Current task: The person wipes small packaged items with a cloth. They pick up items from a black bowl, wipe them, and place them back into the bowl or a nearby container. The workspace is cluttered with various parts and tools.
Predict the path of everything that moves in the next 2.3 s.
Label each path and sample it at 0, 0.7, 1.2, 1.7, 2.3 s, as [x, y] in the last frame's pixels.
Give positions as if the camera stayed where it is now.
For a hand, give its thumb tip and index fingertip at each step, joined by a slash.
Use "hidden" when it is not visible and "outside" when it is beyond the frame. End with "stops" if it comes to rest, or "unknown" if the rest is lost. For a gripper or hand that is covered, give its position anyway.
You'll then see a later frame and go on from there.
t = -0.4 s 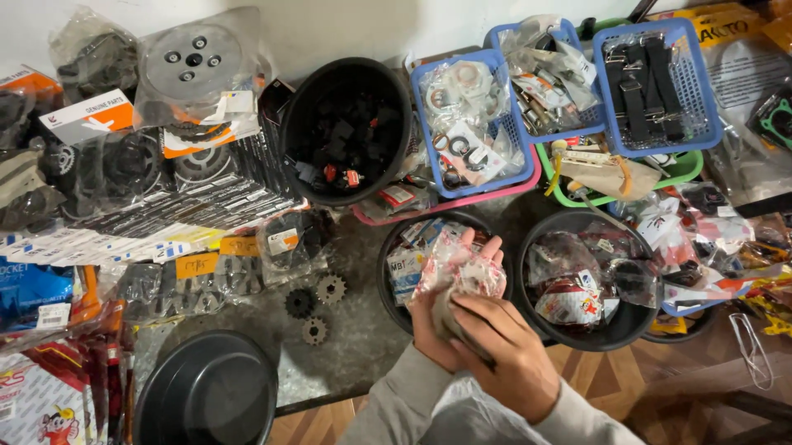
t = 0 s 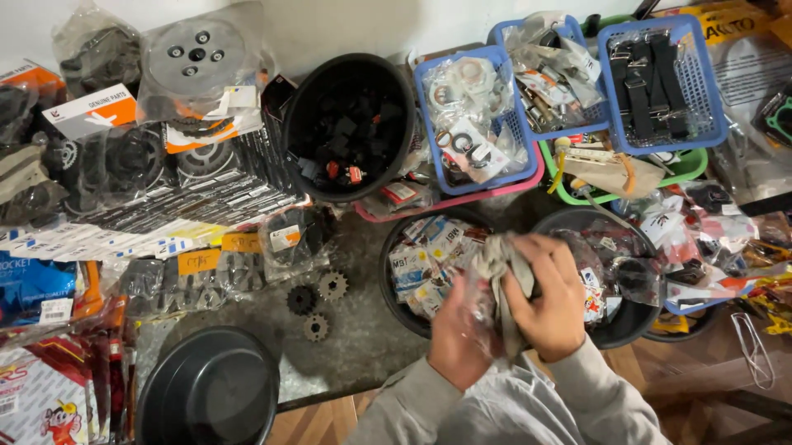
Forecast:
beige wiping cloth: [504, 282] [510, 267] [442, 297] [482, 261] [433, 302]
clear plastic packet with red print: [475, 309] [470, 310] [472, 266] [466, 304] [478, 276]
left hand: [457, 275]/[493, 267] [465, 281]/[488, 246] [455, 252]/[488, 218] [465, 287]/[487, 268] [461, 257]/[488, 233]
right hand: [507, 279]/[512, 245] [504, 292]/[505, 266] [457, 350]/[442, 328] [495, 264]/[487, 227] [437, 366]/[425, 325]

